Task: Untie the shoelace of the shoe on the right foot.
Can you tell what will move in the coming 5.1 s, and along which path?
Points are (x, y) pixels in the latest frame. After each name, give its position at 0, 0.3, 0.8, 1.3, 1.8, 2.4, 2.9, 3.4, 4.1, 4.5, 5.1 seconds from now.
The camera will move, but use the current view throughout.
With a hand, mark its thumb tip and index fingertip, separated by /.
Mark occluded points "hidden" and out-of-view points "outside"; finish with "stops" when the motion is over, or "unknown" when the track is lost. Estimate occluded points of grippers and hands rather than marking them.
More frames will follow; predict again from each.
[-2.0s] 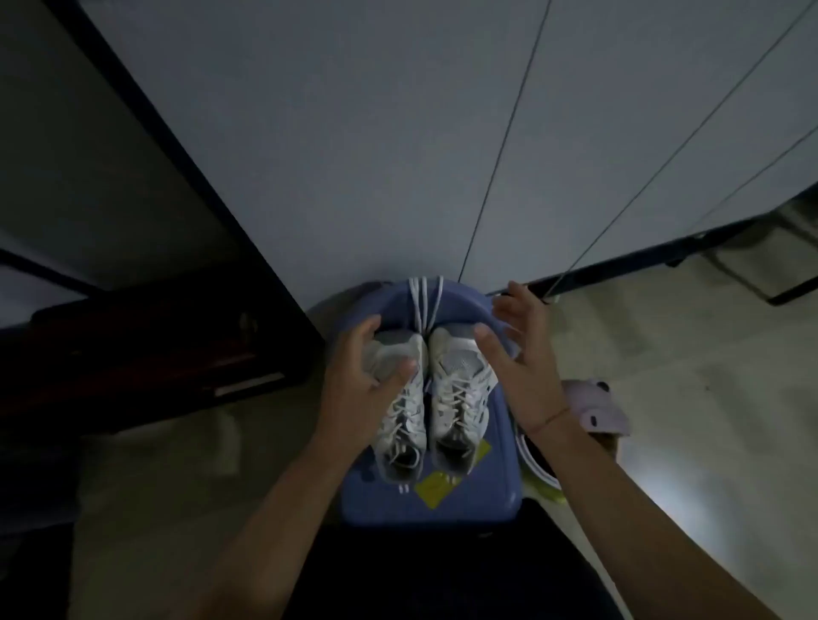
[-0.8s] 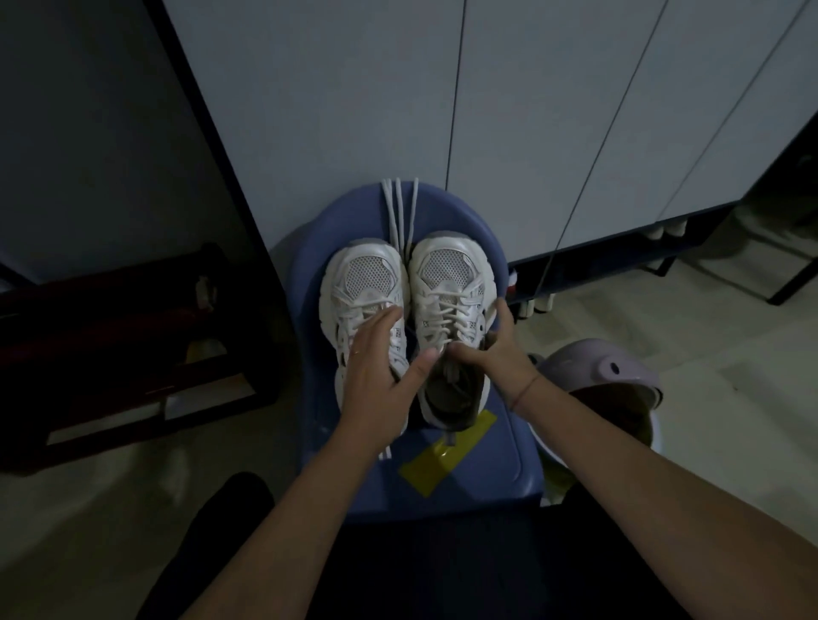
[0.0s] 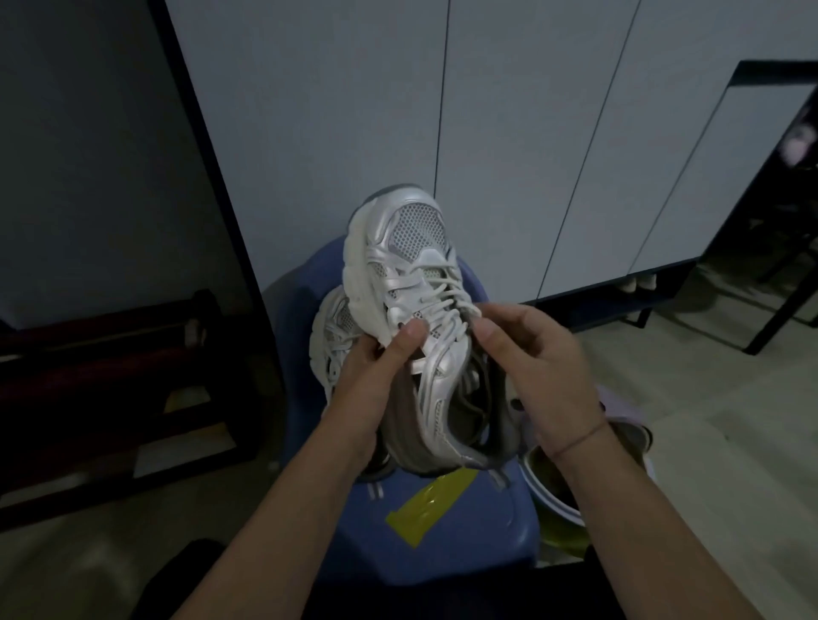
white and silver sneaker: (421, 326) (412, 331) (410, 349) (403, 349) (402, 352) (399, 353) (402, 367) (407, 384) (392, 374) stops
white shoelace: (454, 300) (454, 321) (481, 340) (462, 324) (466, 326) (461, 334) (435, 342) (440, 359) (424, 352) (443, 362) (439, 363)
left hand: (428, 321)/(423, 311) (418, 338)/(405, 306) (405, 339)/(399, 321) (398, 337)/(394, 321) (396, 338)/(395, 323) (394, 339)/(391, 325) (407, 346)/(399, 332) (411, 359)/(405, 353) (400, 353)/(389, 335) stops
right hand: (476, 325)/(473, 311) (473, 342)/(477, 336) (544, 297)/(545, 344) (467, 341)/(468, 350) (480, 343)/(466, 345) (505, 320)/(495, 329) (439, 374)/(437, 354) (440, 404)/(444, 392) (418, 369)/(437, 365) (451, 343)/(456, 345) (415, 382)/(436, 371)

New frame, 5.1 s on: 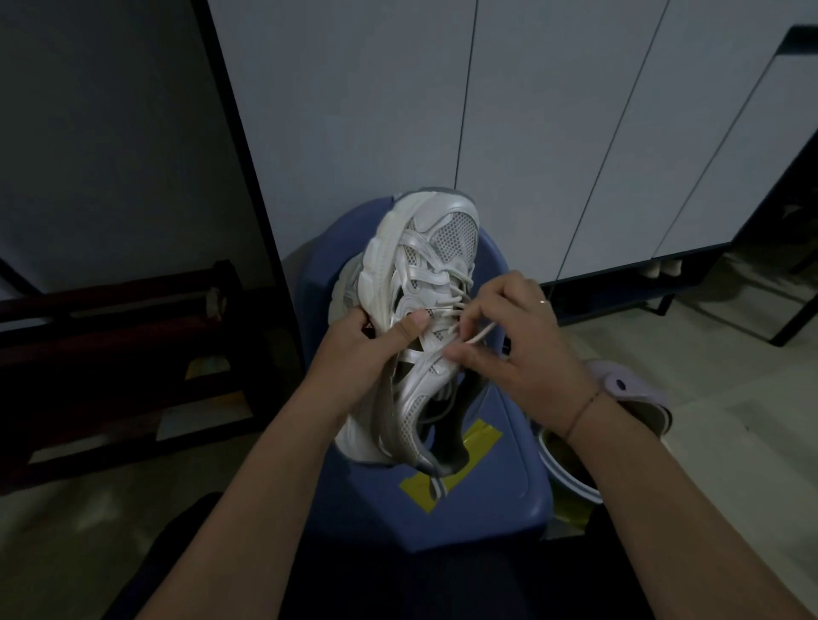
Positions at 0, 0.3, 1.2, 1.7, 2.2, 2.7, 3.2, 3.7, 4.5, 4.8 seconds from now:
white and silver sneaker: (423, 330) (427, 323) (423, 330) (421, 326) (428, 325) (427, 328) (420, 323) (419, 321) (414, 319) (411, 318)
white shoelace: (465, 322) (483, 318) (461, 316) (475, 321) (474, 321) (474, 326) (470, 315) (476, 307) stops
left hand: (428, 314)/(415, 304) (428, 311)/(419, 302) (427, 314)/(415, 304) (423, 310)/(414, 302) (426, 311)/(419, 304) (439, 294)/(423, 292) (425, 300)/(417, 292) (425, 297)/(416, 291) (419, 294)/(404, 289) (413, 294)/(401, 292)
right hand: (440, 341)/(460, 333) (521, 269)/(533, 303) (457, 330)/(472, 326) (505, 285)/(513, 299) (490, 286)/(490, 312) (478, 321)/(479, 327) (498, 295)/(499, 313) (530, 282)/(526, 308) (488, 304)/(473, 308) (543, 276)/(534, 291)

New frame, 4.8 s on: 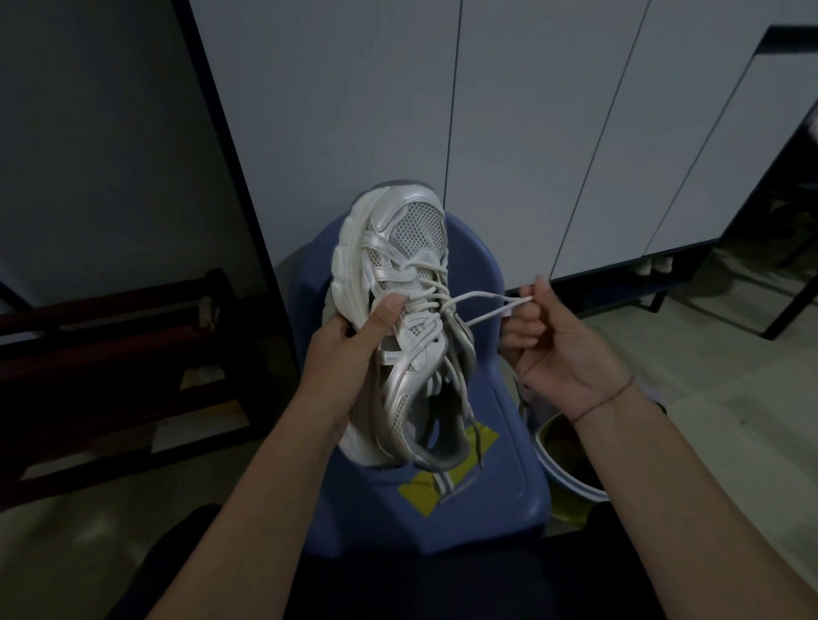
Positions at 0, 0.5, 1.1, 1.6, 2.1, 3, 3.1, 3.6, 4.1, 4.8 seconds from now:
white and silver sneaker: (403, 322) (401, 323) (398, 325) (415, 352) (419, 354) (419, 350) (422, 351) (415, 349) stops
white shoelace: (465, 307) (465, 311) (455, 312) (443, 339) (445, 344) (449, 332) (452, 333) (449, 333) (450, 329) (444, 328)
left hand: (403, 297)/(392, 296) (404, 299)/(391, 298) (399, 299)/(385, 297) (424, 311)/(401, 326) (429, 311)/(403, 336) (420, 311)/(407, 323) (423, 314)/(410, 327) (425, 306)/(400, 326) (420, 308)/(399, 325) (413, 307)/(402, 312)
right hand: (531, 277)/(523, 291) (543, 275)/(531, 282) (506, 296)/(511, 339) (437, 349)/(443, 344) (449, 354)/(453, 352) (450, 319)/(460, 325) (434, 333)/(450, 336) (437, 329)/(452, 337) (458, 310)/(467, 319) (433, 331)/(450, 342)

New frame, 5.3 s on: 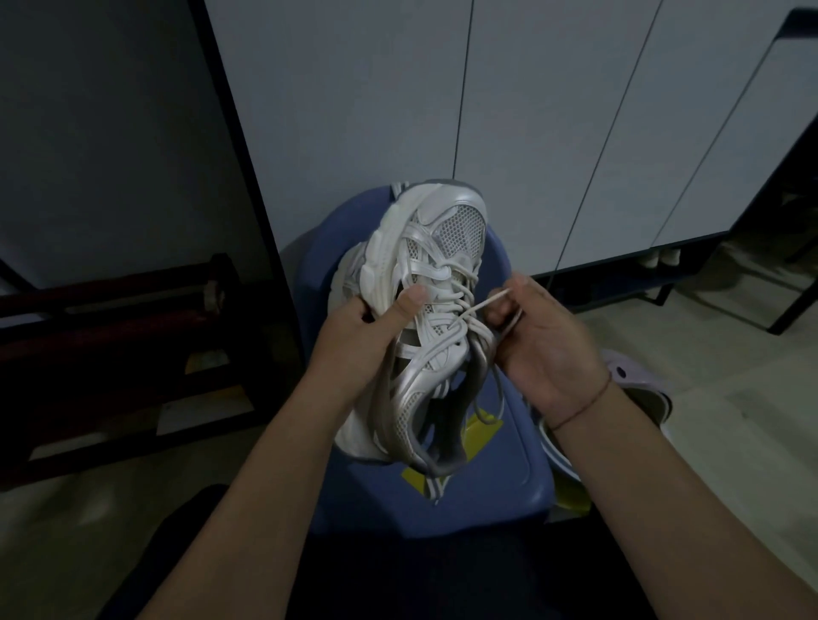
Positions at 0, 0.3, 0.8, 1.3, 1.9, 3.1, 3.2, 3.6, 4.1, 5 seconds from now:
white and silver sneaker: (428, 323) (419, 322) (423, 322) (436, 326) (427, 315) (425, 320) (414, 319) (418, 320) (413, 317) (406, 318)
white shoelace: (473, 309) (479, 320) (462, 304) (479, 302) (474, 291) (471, 290) (485, 291) (468, 290) (462, 294) (474, 304)
left hand: (426, 291)/(419, 297) (420, 284)/(410, 296) (425, 288)/(417, 290) (430, 288)/(428, 292) (426, 277)/(421, 282) (419, 286)/(419, 294) (412, 284)/(410, 292) (415, 285)/(413, 296) (413, 284)/(409, 293) (408, 280)/(394, 290)
right hand: (511, 273)/(513, 298) (511, 291)/(521, 307) (464, 300)/(465, 311) (496, 279)/(501, 299) (499, 276)/(490, 297) (503, 276)/(497, 293) (566, 247)/(568, 265) (482, 296)/(466, 300) (477, 297)/(464, 305) (545, 270)/(535, 281)

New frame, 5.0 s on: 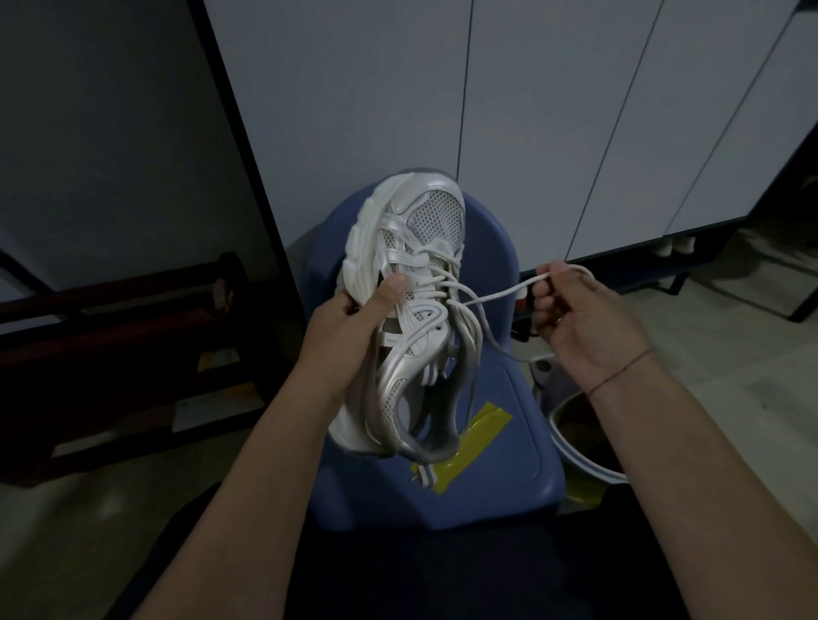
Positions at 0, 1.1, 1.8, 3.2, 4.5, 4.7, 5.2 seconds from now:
white and silver sneaker: (410, 312) (422, 320) (427, 327) (424, 329) (423, 329) (416, 327) (406, 321)
white shoelace: (479, 297) (447, 297) (448, 301) (447, 303) (445, 304) (467, 298) (468, 311)
left hand: (411, 274)/(398, 284) (428, 281)/(404, 293) (430, 285)/(409, 304) (425, 289)/(409, 299) (425, 287)/(407, 302) (421, 287)/(406, 297) (405, 285)/(397, 293)
right hand: (551, 261)/(541, 271) (441, 313)/(448, 305) (445, 300)/(470, 318) (444, 295)/(463, 307) (435, 307)/(453, 309) (490, 260)/(491, 281) (529, 259)/(528, 284)

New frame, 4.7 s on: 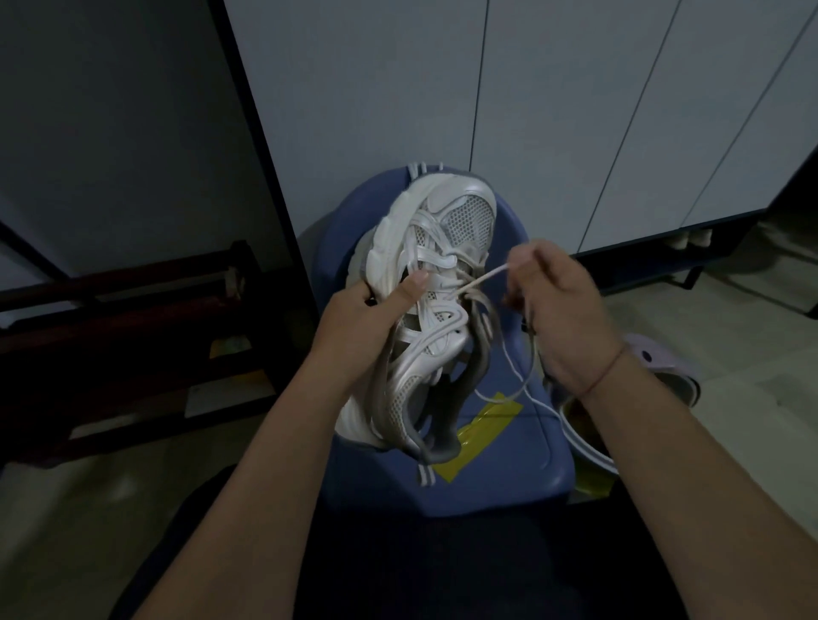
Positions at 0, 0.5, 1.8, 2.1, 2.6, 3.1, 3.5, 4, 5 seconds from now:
white and silver sneaker: (429, 314) (419, 309) (434, 315) (439, 309) (433, 309) (428, 306) (414, 302) stops
white shoelace: (482, 285) (482, 300) (486, 287) (488, 276) (484, 269) (489, 272) (491, 275) (491, 275) (500, 284)
left hand: (436, 274)/(419, 285) (420, 271)/(410, 281) (438, 272)/(423, 283) (436, 268)/(425, 277) (430, 265)/(417, 273) (422, 265)/(416, 274) (407, 266)/(408, 274) (409, 268)/(410, 273) (414, 266)/(410, 277)
right hand: (506, 247)/(507, 268) (545, 247)/(544, 272) (502, 272)/(497, 277) (501, 266)/(494, 279) (487, 268)/(482, 278) (497, 275)/(479, 271) (589, 226)/(568, 232) (556, 237)/(551, 243) (607, 239)/(605, 247)

